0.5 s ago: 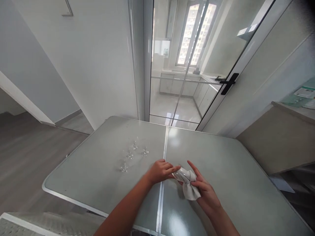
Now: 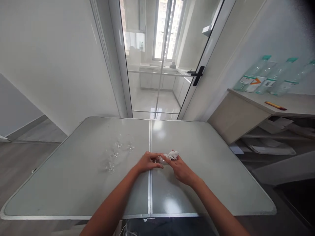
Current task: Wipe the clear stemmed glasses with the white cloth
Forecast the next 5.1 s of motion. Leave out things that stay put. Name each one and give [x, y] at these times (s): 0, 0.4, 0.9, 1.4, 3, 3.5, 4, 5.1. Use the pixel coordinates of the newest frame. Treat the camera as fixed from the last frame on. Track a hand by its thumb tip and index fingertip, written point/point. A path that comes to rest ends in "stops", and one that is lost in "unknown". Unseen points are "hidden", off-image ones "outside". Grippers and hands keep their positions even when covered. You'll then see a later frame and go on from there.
white cloth: [170, 156] [171, 162] [179, 156] [177, 149] [172, 154] [165, 158] [161, 176] [159, 175]
clear stemmed glass: [163, 159] [165, 157] [168, 155] [163, 153] [169, 154] [160, 148] [161, 153] [161, 156]
left hand: [163, 169]/[164, 156] [163, 163]/[162, 152] [163, 159]/[165, 151] [161, 154]/[155, 156] [166, 161]/[162, 162] [163, 155]/[160, 157] [158, 152]/[159, 152] [157, 157]/[162, 148]
right hand: [175, 169]/[161, 154] [174, 162]/[168, 146] [182, 160]/[183, 148] [172, 160]/[173, 148] [176, 149]/[171, 149] [165, 155]/[162, 151] [163, 161]/[161, 164] [165, 160]/[162, 163]

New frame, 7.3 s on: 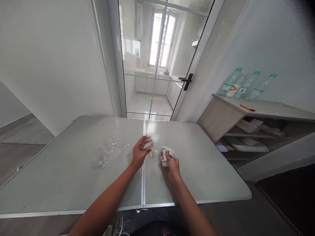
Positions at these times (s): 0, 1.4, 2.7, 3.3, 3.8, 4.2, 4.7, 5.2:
white cloth: [166, 155] [157, 166] [175, 162] [175, 161] [172, 159] [173, 164] [179, 162] [176, 144]
clear stemmed glass: [150, 146] [157, 151] [172, 142] stops
clear stemmed glass: [125, 140] [125, 140] [125, 140] [126, 139] [142, 138] [157, 148] [160, 150] [165, 152]
left hand: [151, 149]/[147, 138] [159, 155]/[157, 142] [128, 138]/[125, 134] [134, 139]/[132, 137] [145, 143]/[139, 135] [156, 153]/[155, 144] [158, 155]/[159, 146] [162, 158]/[164, 148]
right hand: [165, 151]/[164, 153] [160, 169]/[153, 161] [174, 158]/[169, 145] [174, 157]/[170, 144] [174, 162]/[173, 155] [179, 157]/[177, 156] [185, 155]/[184, 158] [179, 151]/[176, 149]

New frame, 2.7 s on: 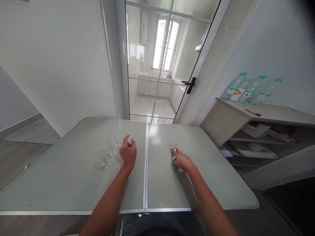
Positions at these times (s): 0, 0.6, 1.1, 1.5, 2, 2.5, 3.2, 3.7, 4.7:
white cloth: [178, 166] [178, 164] [175, 162] [176, 168] [182, 166] [179, 148] [171, 157] [165, 156] [174, 151]
clear stemmed glass: [129, 140] [130, 141] [146, 141] [160, 151] [163, 153] [168, 156] [165, 159] [161, 155] [169, 155]
left hand: [132, 140]/[129, 136] [137, 141]/[135, 138] [148, 145]/[143, 137] [159, 156]/[159, 147] [162, 158]/[163, 149] [166, 161]/[168, 151] [167, 169]/[164, 157] [160, 163]/[161, 154] [164, 164]/[164, 156]
right hand: [177, 162]/[172, 148] [177, 160]/[173, 147] [177, 166]/[176, 158] [182, 161]/[180, 159] [188, 159]/[187, 162] [182, 154]/[180, 152] [174, 175]/[167, 165] [174, 154]/[166, 146] [172, 162]/[173, 158]

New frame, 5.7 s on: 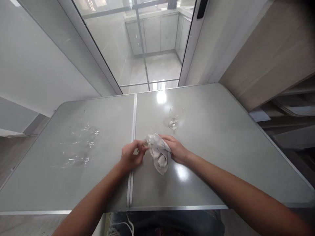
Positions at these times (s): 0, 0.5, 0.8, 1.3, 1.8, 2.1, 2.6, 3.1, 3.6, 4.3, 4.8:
white cloth: [160, 153] [148, 146] [148, 145] [150, 143] [151, 149] [152, 166] [153, 162] [151, 148] [150, 157] [154, 150] [156, 201]
clear stemmed glass: [149, 146] [151, 149] [161, 148] [145, 142] [144, 142] [144, 147] [139, 143] [138, 138] [136, 139] [141, 141] [178, 132]
left hand: [146, 148]/[140, 152] [147, 152]/[147, 158] [150, 154]/[151, 154] [148, 147]/[150, 145] [146, 151]/[146, 136] [139, 156]/[147, 138] [135, 152]/[143, 135] [137, 143]/[138, 129] [127, 146]/[140, 128] [146, 148]/[139, 128] [185, 142]/[181, 125]
right hand: [158, 138]/[154, 143] [155, 149]/[149, 147] unknown

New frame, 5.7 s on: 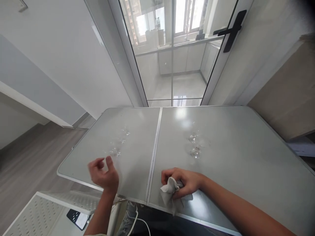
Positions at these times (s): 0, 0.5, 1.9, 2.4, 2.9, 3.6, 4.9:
white cloth: [171, 194] [168, 167] [171, 138] [170, 140] [170, 138] [171, 137] [171, 136]
clear stemmed glass: [113, 151] [107, 150] [167, 135] [166, 139] [165, 137] stops
left hand: [114, 155]/[105, 155] [118, 147]/[110, 145] [164, 140]/[164, 130] [162, 138]/[166, 133] [162, 136]/[165, 131] [163, 137]/[164, 130] [164, 139]/[165, 131]
right hand: [177, 204]/[172, 197] [168, 164]/[165, 163] [174, 139]/[174, 129] [169, 141]/[171, 130] [170, 140]/[171, 130] [172, 138]/[173, 130] [169, 138]/[172, 134]

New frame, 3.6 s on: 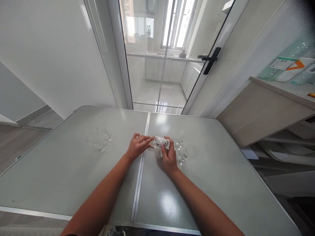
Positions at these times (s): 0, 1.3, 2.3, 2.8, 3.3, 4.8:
white cloth: [162, 144] [162, 144] [163, 146] [162, 145] [160, 147] [154, 154]
clear stemmed glass: [156, 142] [156, 143] [157, 146] [157, 146] [155, 146] [154, 149]
left hand: [152, 144]/[155, 137] [154, 147]/[156, 138] [155, 151]/[156, 139] [156, 150]/[158, 140] [154, 150]/[155, 140] [150, 147]/[150, 151]
right hand: [163, 146]/[164, 138] [160, 145]/[162, 141] [164, 144]/[162, 143] [164, 145]/[162, 140] [159, 149]/[158, 145] [154, 152]/[149, 143]

